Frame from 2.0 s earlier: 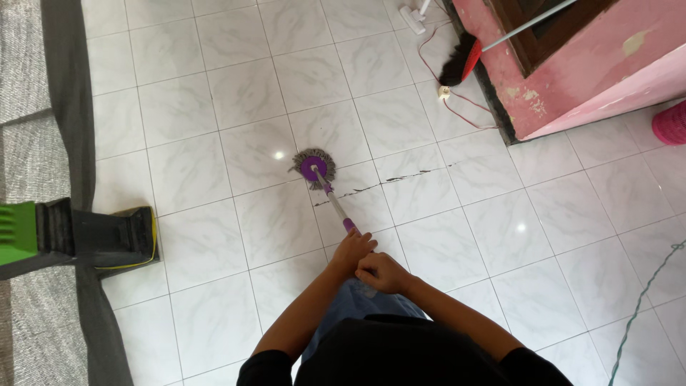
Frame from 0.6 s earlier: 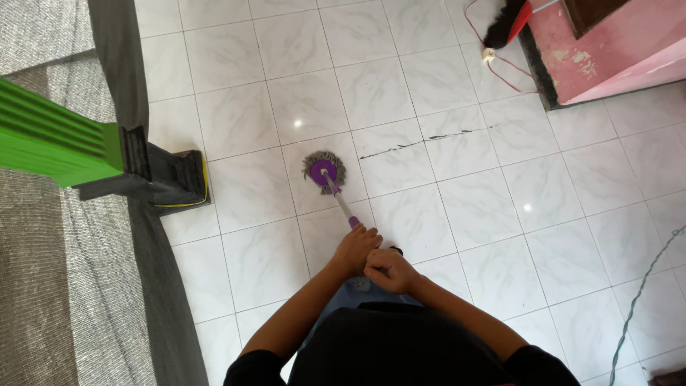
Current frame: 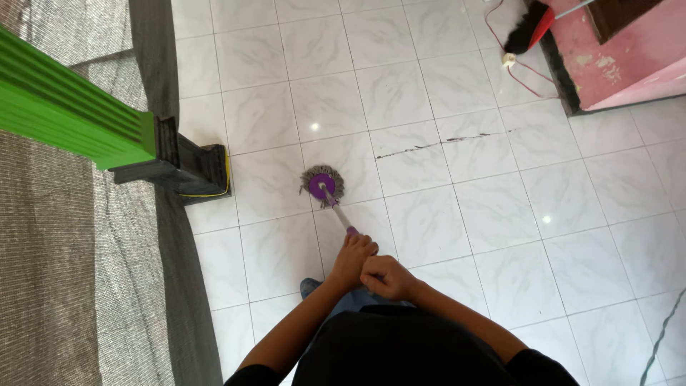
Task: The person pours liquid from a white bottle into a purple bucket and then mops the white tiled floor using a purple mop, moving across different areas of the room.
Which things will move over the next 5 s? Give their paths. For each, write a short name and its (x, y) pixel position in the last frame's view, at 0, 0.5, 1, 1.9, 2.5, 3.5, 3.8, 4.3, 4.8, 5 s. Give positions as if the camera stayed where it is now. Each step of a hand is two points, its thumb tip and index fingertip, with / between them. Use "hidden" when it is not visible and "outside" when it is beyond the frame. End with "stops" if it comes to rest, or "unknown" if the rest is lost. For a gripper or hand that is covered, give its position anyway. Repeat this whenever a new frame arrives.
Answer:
purple spin mop: (337, 209) (359, 200) (422, 201) (547, 305) (647, 318) outside outside outside outside outside
left hand: (376, 264)/(374, 256) (384, 266)/(386, 258) (413, 266)/(414, 262) (475, 330)/(486, 333) (546, 331)/(557, 336) (673, 366)/(684, 374) outside outside outside outside
right hand: (363, 281)/(368, 285) (370, 277)/(381, 284) (399, 261)/(403, 272) (467, 322)/(464, 333) (557, 335)/(554, 347) outside outside outside outside outside

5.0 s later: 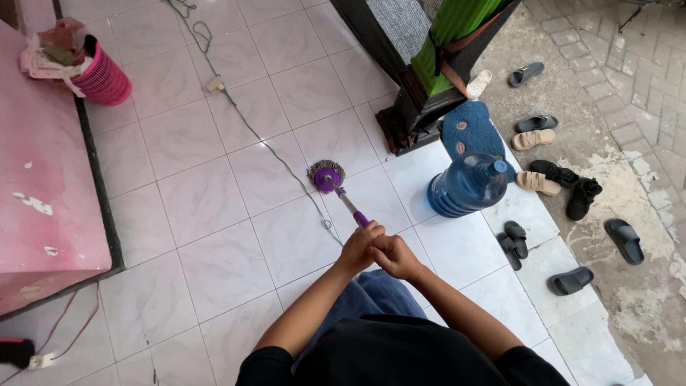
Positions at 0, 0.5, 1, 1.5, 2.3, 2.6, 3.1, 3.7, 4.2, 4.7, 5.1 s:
purple spin mop: (344, 197) (340, 168) (340, 113) (343, 93) (326, 67) (315, 61) (300, 44) outside outside outside outside
left hand: (381, 243)/(376, 243) (374, 217)/(372, 214) (376, 161)/(375, 157) (373, 137)/(372, 134) (357, 116)/(355, 113) (351, 105)/(347, 103) (335, 91)/(332, 88) (323, 57)/(319, 54) (314, 28)/(313, 24) (309, 6)/(306, 5) outside
right hand: (371, 252)/(375, 259) (362, 227)/(367, 234) (364, 165)/(369, 173) (361, 138)/(366, 145) (344, 114)/(347, 120) (337, 100)/(345, 106) (322, 82)/(325, 90) (303, 36)/(307, 41) (297, 5)/(302, 10) outside outside

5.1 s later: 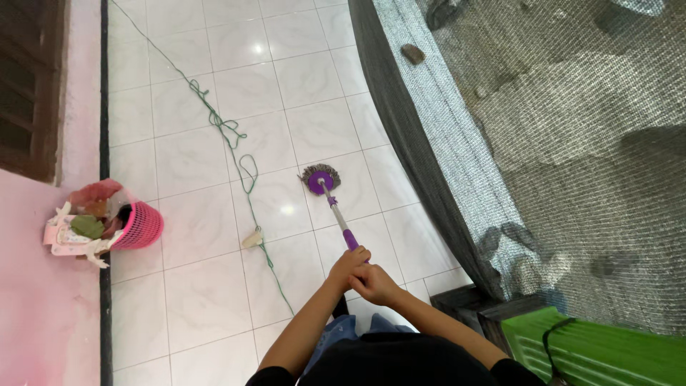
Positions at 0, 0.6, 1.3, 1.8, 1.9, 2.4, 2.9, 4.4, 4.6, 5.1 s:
purple spin mop: (336, 210) (320, 178) (314, 143) (314, 108) (315, 106) (315, 97) (308, 82) (273, 6) outside outside
left hand: (367, 273)/(365, 272) (350, 242)/(348, 239) (346, 200)/(345, 195) (345, 163)/(344, 159) (345, 162)/(343, 158) (345, 152)/(344, 148) (339, 139)/(338, 133) (303, 56)/(306, 50) (301, 38)/(302, 36) (296, 23)/(296, 20)
right hand: (350, 280)/(357, 285) (331, 248)/(335, 252) (326, 198)/(333, 201) (323, 146)/(329, 152) (324, 141)/(328, 145) (328, 138)/(334, 143) (320, 127)/(322, 130) (286, 42)/(292, 47) (282, 21)/(283, 27) (278, 7)/(284, 10)

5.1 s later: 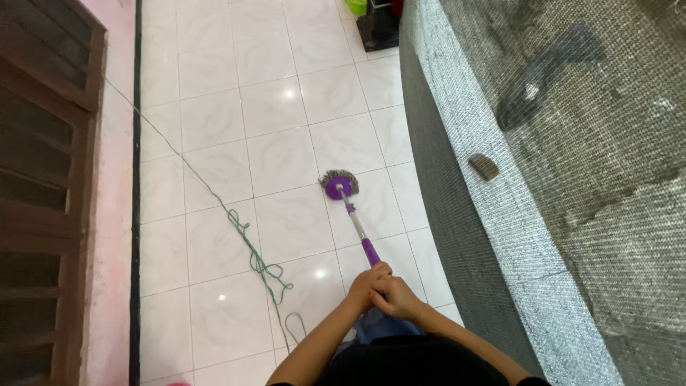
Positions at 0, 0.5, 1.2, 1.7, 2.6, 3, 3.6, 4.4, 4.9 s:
purple spin mop: (354, 216) (356, 187) (347, 154) (324, 96) (317, 71) (316, 59) (314, 23) outside outside
left hand: (389, 291)/(388, 283) (384, 244)/(383, 241) (374, 209)/(376, 206) (352, 147)/(353, 145) (342, 130)/(343, 127) (340, 115)/(342, 112) (339, 73)/(341, 72) (332, 36)/(335, 34) (315, 27)/(318, 25)
right hand: (372, 298)/(379, 300) (365, 239)/(370, 243) (358, 197)/(366, 201) (335, 136)/(340, 141) (324, 106)/(328, 109) (319, 89)/(325, 94) (321, 35)/(326, 41) (313, 3)/(318, 9) (298, 3)/(304, 7)

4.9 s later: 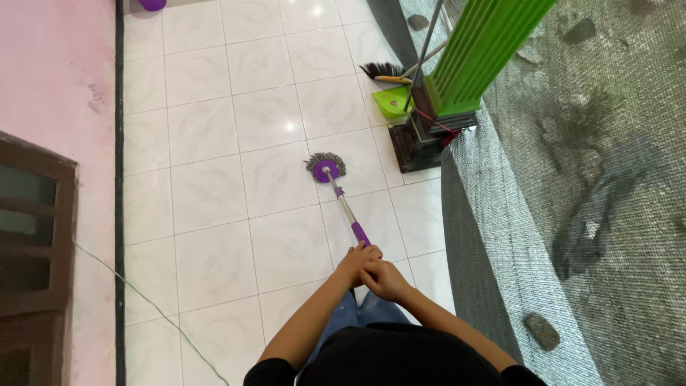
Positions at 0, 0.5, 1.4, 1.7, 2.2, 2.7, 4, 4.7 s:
purple spin mop: (343, 200) (332, 189) (326, 110) (323, 81) (319, 46) (318, 28) outside outside
left hand: (376, 271)/(379, 264) (373, 251)/(376, 241) (358, 170)/(359, 160) (354, 129)/(353, 125) (351, 107)/(351, 106) (348, 76)/(349, 73) (313, 16)/(314, 13) outside
right hand: (360, 272)/(368, 277) (354, 246)/(353, 248) (343, 156)/(343, 160) (337, 112)/(343, 119) (336, 83)/(341, 90) (337, 54)/(337, 59) outside outside

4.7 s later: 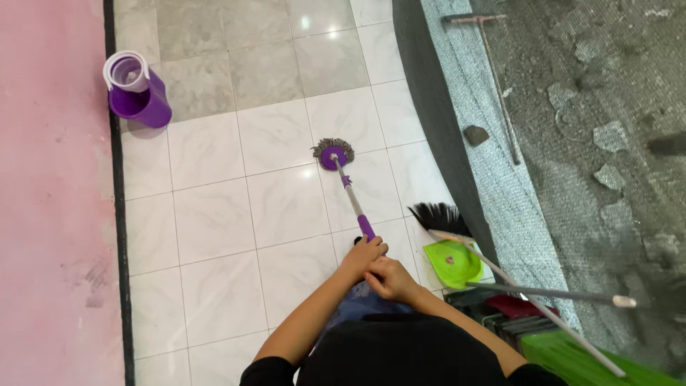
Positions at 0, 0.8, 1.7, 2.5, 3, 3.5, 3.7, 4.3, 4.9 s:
purple spin mop: (349, 189) (345, 118) (323, 57) (306, 5) outside outside outside outside outside
left hand: (381, 264)/(381, 260) (374, 188)/(376, 183) (353, 131)/(355, 126) (334, 81)/(336, 76) (334, 57)/(335, 56) (327, 15)/(330, 11) outside outside outside
right hand: (368, 277)/(372, 281) (362, 181)/(367, 184) (336, 111)/(342, 116) (313, 61)/(320, 66) (312, 26)/(320, 34) outside outside outside outside

